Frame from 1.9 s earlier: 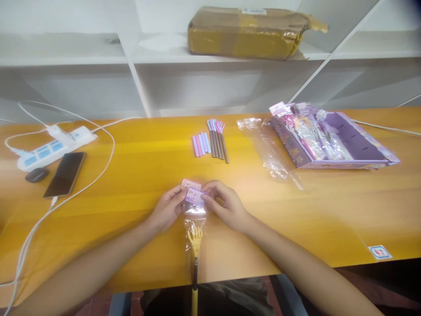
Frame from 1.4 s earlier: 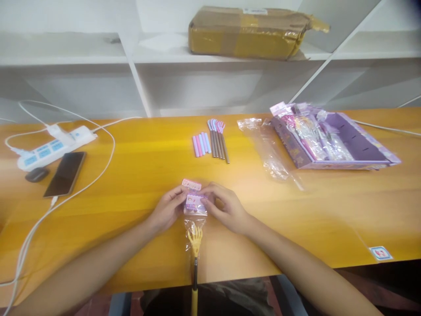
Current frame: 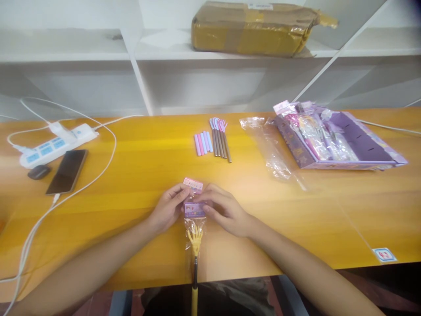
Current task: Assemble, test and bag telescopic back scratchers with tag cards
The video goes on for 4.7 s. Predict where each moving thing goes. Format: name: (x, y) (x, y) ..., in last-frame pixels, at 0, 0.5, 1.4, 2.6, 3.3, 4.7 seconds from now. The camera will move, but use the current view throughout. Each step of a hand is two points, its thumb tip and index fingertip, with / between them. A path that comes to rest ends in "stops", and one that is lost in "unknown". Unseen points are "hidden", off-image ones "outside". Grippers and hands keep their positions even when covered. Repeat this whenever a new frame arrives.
yellow back scratcher in clear bag: (195, 260) (195, 260) (199, 255) (199, 255) (200, 255) (266, 247)
purple tag card: (195, 210) (195, 211) (199, 205) (199, 203) (200, 202) (301, 193)
left hand: (190, 189)/(190, 198) (190, 189)/(188, 199) (205, 219)/(206, 205) (207, 217)/(208, 202) (200, 203)/(206, 207) (219, 277)/(226, 254)
right hand: (205, 208)/(194, 202) (204, 207)/(197, 192) (206, 204)/(199, 200) (204, 211)/(202, 211) (202, 204)/(198, 179) (250, 280)/(233, 257)

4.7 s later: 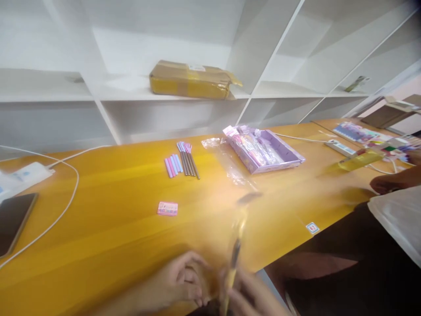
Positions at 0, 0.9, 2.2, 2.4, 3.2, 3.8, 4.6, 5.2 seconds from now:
yellow back scratcher in clear bag: (236, 253) (266, 147) stops
telescopic scratcher rod with purple claw: (193, 162) (193, 162) (197, 163) (203, 160) (207, 151) (209, 163) (210, 169) (195, 188)
purple handle sleeve: hidden hidden hidden hidden (186, 191) (187, 209) (172, 217) (147, 203)
left hand: (201, 299)/(208, 273) (202, 284)/(205, 293) (163, 195)/(163, 198) (170, 181)/(157, 153) (160, 161)/(158, 157) (205, 236)/(209, 231) (173, 231)/(184, 218) (140, 205)/(153, 215)
right hand: (228, 291)/(212, 273) (263, 148)/(272, 141) (196, 163)/(199, 166) (200, 160)/(203, 163) (208, 144)/(205, 154) (211, 156)/(208, 165) (210, 157)/(210, 170) (198, 181)/(193, 187)

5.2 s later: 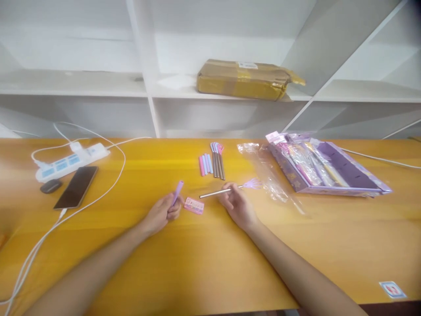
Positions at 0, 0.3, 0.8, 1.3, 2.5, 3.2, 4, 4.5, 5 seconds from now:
telescopic scratcher rod with purple claw: (228, 190) (228, 193) (231, 194) (236, 198) (226, 192) (223, 197) (215, 208) (211, 210) (212, 214)
purple handle sleeve: (177, 193) (184, 201) (185, 209) (188, 211) (180, 200) (179, 206) (181, 213) (182, 216) (184, 220)
left hand: (173, 193)/(182, 206) (183, 206)/(189, 195) (186, 209)/(195, 203) (188, 212)/(199, 205) (177, 197)/(177, 200) (184, 205)/(184, 205) (186, 212)/(187, 210) (187, 215)/(189, 212) (189, 219)/(191, 216)
right hand: (232, 184)/(225, 189) (234, 183)/(225, 190) (233, 187)/(228, 194) (237, 190)/(231, 198) (245, 182)/(242, 187) (239, 188)/(237, 193) (228, 194)/(226, 204) (224, 197)/(219, 208) (222, 200)/(218, 214)

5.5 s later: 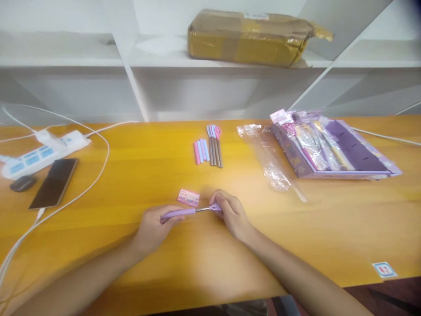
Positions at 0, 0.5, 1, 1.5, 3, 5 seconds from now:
telescopic scratcher rod with purple claw: (208, 209) (207, 176) (205, 177) (198, 175) (222, 118) (201, 162)
purple handle sleeve: (178, 213) (173, 180) (179, 179) hidden (73, 126) (177, 170)
left hand: (182, 214)/(185, 210) (172, 185)/(171, 182) (178, 187)/(182, 177) (178, 179)/(182, 175) (84, 129)/(77, 134) (165, 173)/(173, 165)
right hand: (215, 192)/(211, 206) (235, 178)/(235, 187) (222, 181)/(221, 180) (208, 181)/(208, 180) (348, 119)/(338, 111) (233, 153)/(231, 149)

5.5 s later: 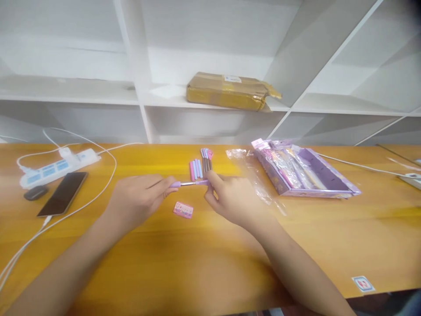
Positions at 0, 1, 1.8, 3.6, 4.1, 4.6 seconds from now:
telescopic scratcher rod with purple claw: (193, 183) (191, 190) (183, 142) hidden hidden (248, 143)
purple handle sleeve: (174, 185) (174, 190) (99, 142) hidden hidden (108, 152)
left hand: (171, 189)/(172, 184) (171, 196)/(168, 192) (93, 144)/(102, 143) unknown
right hand: (213, 188)/(210, 186) (206, 186)/(207, 193) (267, 145)/(258, 148) unknown

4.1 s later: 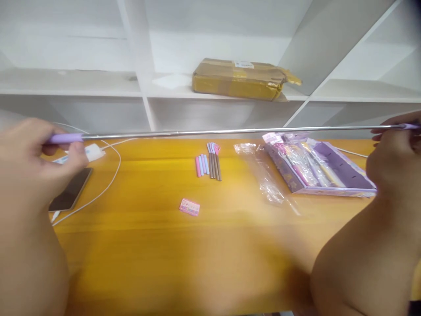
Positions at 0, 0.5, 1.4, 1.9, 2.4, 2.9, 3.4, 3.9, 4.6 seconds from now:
telescopic scratcher rod with purple claw: hidden (264, 137) (222, 154) (204, 163) (206, 160) (210, 156) (206, 158) (199, 182) (196, 184)
purple handle sleeve: hidden (108, 148) (162, 165) (164, 167) (158, 164) (152, 161) (156, 164) (178, 185) (175, 186)

